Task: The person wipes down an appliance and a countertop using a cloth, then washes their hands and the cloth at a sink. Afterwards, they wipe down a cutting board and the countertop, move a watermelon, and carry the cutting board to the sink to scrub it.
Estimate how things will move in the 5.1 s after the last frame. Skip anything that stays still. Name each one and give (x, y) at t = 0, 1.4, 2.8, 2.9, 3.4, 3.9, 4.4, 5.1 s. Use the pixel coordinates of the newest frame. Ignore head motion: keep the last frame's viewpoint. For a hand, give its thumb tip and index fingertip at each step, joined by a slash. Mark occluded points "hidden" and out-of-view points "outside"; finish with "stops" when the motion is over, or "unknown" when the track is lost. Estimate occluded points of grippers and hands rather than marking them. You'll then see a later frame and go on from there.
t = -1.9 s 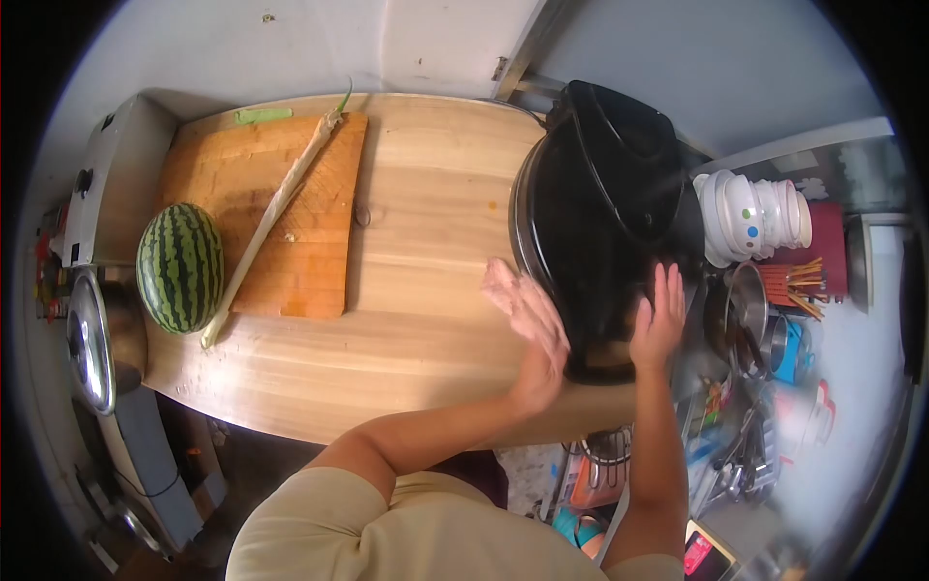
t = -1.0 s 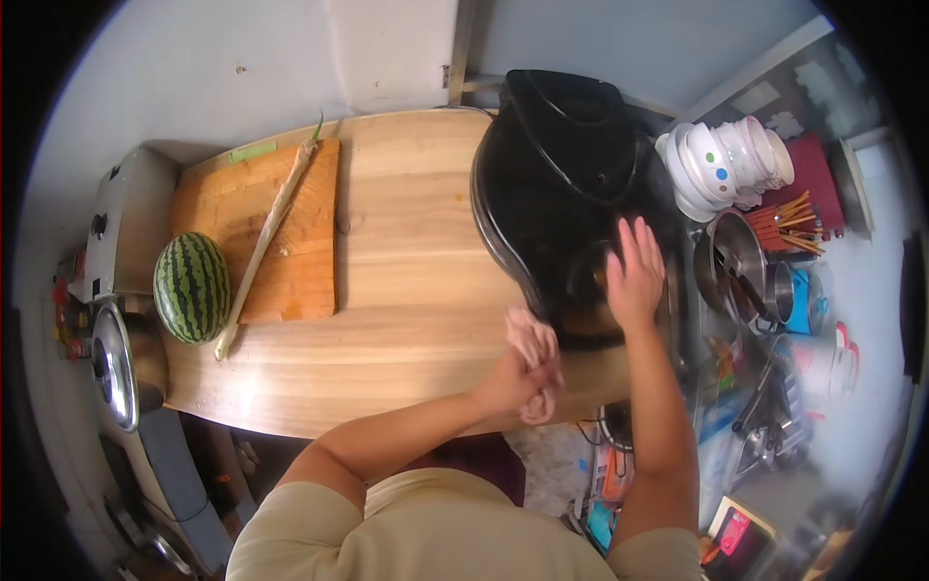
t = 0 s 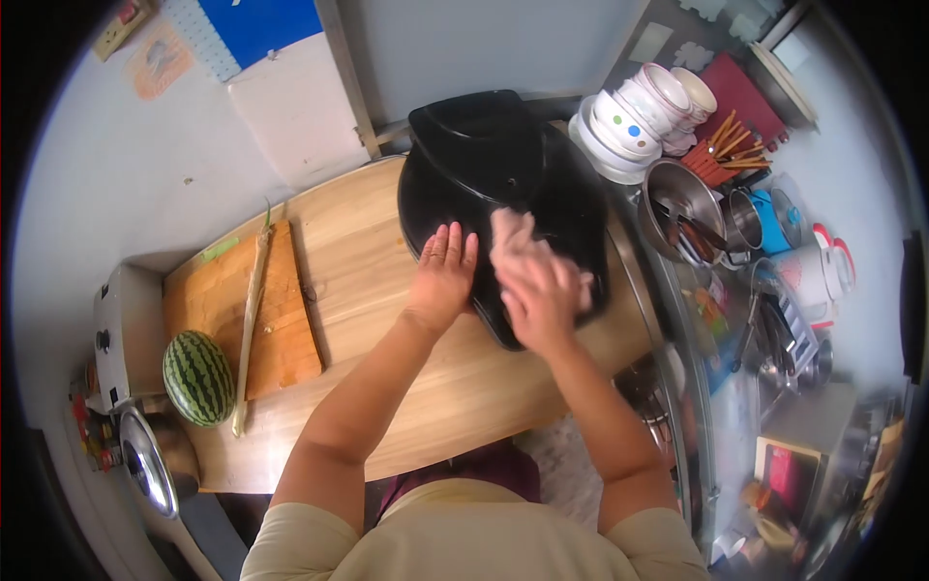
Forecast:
pink cloth: (528, 259) (567, 346) (401, 266) (396, 251) (363, 177) (298, 242) (319, 423) (406, 396)
right hand: (511, 292)/(503, 275) (544, 365)/(559, 338) (384, 278)/(405, 247) (377, 260)/(402, 233) (347, 196)/(351, 171) (311, 262)/(298, 260) (326, 449)/(311, 441) (401, 437)/(392, 406)

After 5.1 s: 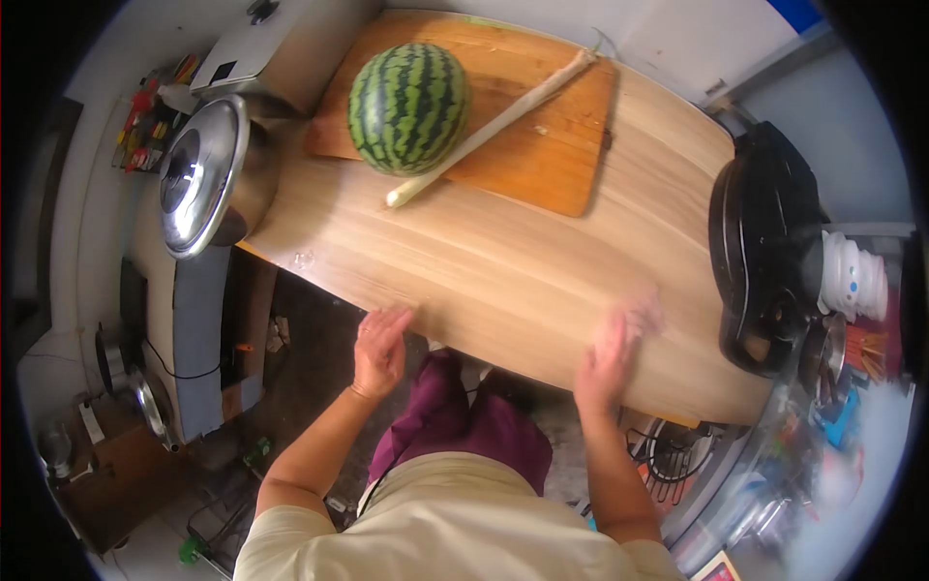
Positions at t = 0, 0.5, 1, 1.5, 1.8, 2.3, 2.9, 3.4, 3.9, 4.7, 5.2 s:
pink cloth: (636, 317) (349, 236) (320, 247) (300, 237) stops
long green onion stalk: (496, 125) (496, 125) (517, 117) (582, 143) (789, 235) (802, 275) stops
watermelon: (408, 109) (408, 109) (408, 109) (408, 109) (408, 109) (408, 109) (414, 106) (465, 146) (682, 419) (742, 516) (751, 510)
left hand: (396, 335)/(409, 314) (297, 315)/(299, 288) (296, 242)/(289, 207) (364, 217)/(365, 172) (510, 225)/(542, 198) (544, 235)/(583, 216) (348, 88)/(363, 94) (414, 113)/(432, 86) (687, 452)/(717, 370) (752, 525)/(772, 492) (752, 519)/(777, 483)
right hand: (592, 348)/(622, 316) (318, 284)/(311, 258) (388, 215)/(404, 213) (504, 237)/(512, 236) (695, 331)/(709, 330) (760, 324)/(783, 332) (466, 108)/(500, 102) (506, 163)/(538, 139) (693, 483)/(704, 446) (740, 535)/(737, 542) (748, 528)/(740, 540)

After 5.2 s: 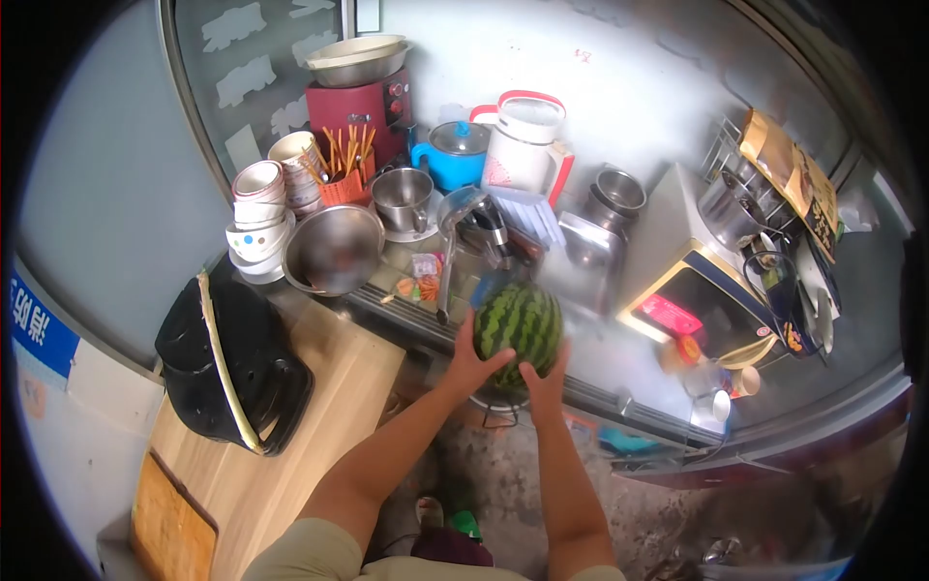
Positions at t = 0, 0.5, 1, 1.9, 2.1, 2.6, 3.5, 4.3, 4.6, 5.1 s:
pink cloth: outside outside outside outside (186, 544) (160, 493) (147, 449) (161, 422) (158, 545) (170, 432)
wooden cutting board: (171, 523) (171, 523) (171, 523) (171, 523) (171, 523) (181, 545) outside outside stops
left hand: (510, 352)/(472, 307) (474, 409)/(438, 359) (306, 509)/(289, 482) outside outside (177, 570)/(164, 566) outside outside stops
right hand: (520, 360)/(568, 336) (502, 377)/(558, 357) (417, 430)/(451, 410) outside (194, 566)/(179, 550) (160, 504)/(146, 483) (148, 461)/(138, 447) (168, 438)/(159, 427) (163, 553)/(156, 551) (173, 450)/(162, 444)

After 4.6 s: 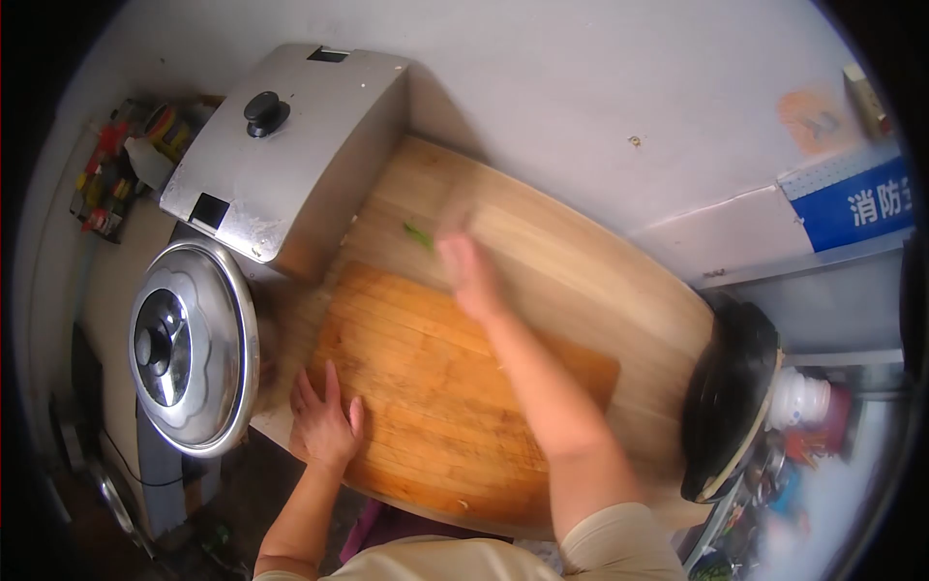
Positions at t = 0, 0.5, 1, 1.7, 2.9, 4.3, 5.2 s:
pink cloth: (456, 232) (652, 293) (637, 253) (471, 156) (400, 239) (400, 239) (359, 265)
wooden cutting board: (457, 397) (458, 400) (458, 415) (441, 419) (480, 435) (610, 398) (610, 398)
left hand: (353, 401)/(325, 363) (351, 407)/(323, 367) (363, 437)/(330, 401) (368, 449)/(337, 415) (361, 482)/(338, 482) (386, 349)/(379, 316) (331, 317)/(293, 276)
right hand: (460, 261)/(453, 239) (629, 295)/(637, 277) (617, 272)/(621, 255) (461, 172)/(452, 148) (593, 485)/(611, 474) (412, 327)/(427, 273) (361, 274)/(341, 261)

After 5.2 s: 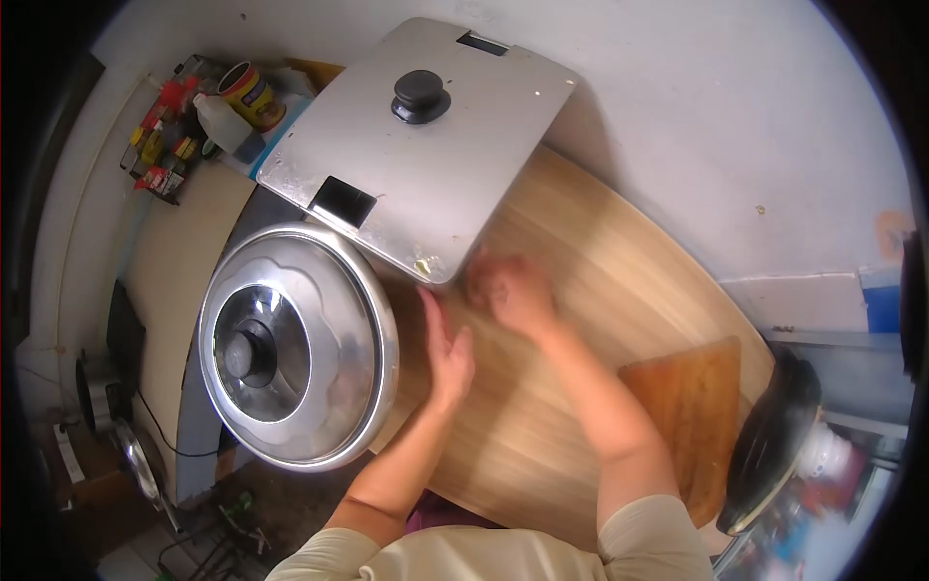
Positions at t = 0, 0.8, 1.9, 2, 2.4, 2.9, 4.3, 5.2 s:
pink cloth: (489, 279) (451, 354) (523, 384) (468, 445) (429, 542) (533, 491) (607, 531) outside
wooden cutting board: (685, 421) (685, 421) (685, 421) (685, 421) (685, 421) (685, 421) (534, 488) (360, 564)
left hand: (465, 335)/(424, 284) (432, 437)/(425, 393) (408, 555)/(403, 551) (412, 553)/(407, 547) (424, 565)/(423, 539) (502, 562)/(503, 539) (452, 530)/(401, 523) outside
right hand: (493, 290)/(476, 274) (481, 377)/(474, 346) (530, 409)/(526, 395) (482, 463)/(470, 457) (439, 563)/(437, 556) (534, 522)/(534, 513) (623, 537)/(639, 523) outside/(383, 580)

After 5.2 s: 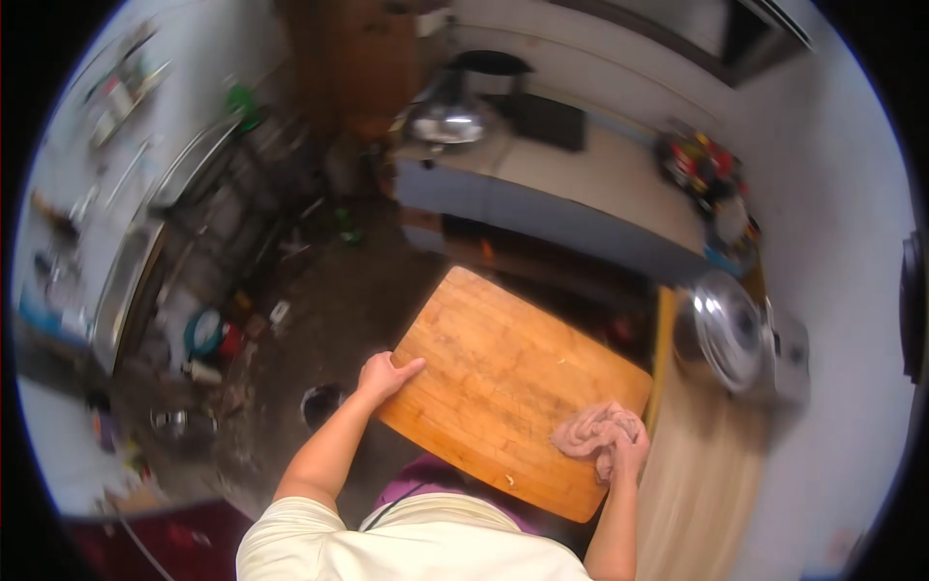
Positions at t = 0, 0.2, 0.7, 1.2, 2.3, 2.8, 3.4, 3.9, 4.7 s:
pink cloth: (595, 433) (557, 393) (352, 354) (210, 264) (124, 250) (125, 265) (90, 309) (97, 304) (105, 300)
wooden cutting board: (511, 389) (465, 389) (311, 407) (207, 346) (118, 309) (117, 316) (115, 320) (111, 312) (106, 323)
left hand: (422, 362)/(399, 363) (366, 401)/(353, 411) (231, 466)/(247, 477) (160, 436)/(178, 439) (88, 361)/(94, 364) (88, 358)/(93, 363) (84, 348)/(88, 355) (77, 336)/(82, 339) (73, 343)/(74, 346)
right hand: (617, 431)/(625, 412) (580, 380)/(577, 361) (361, 323)/(353, 311) (209, 242)/(209, 239) (121, 236)/(121, 238) (120, 257)/(120, 258) (87, 304)/(86, 303) (95, 301)/(93, 300) (106, 303)/(107, 303)

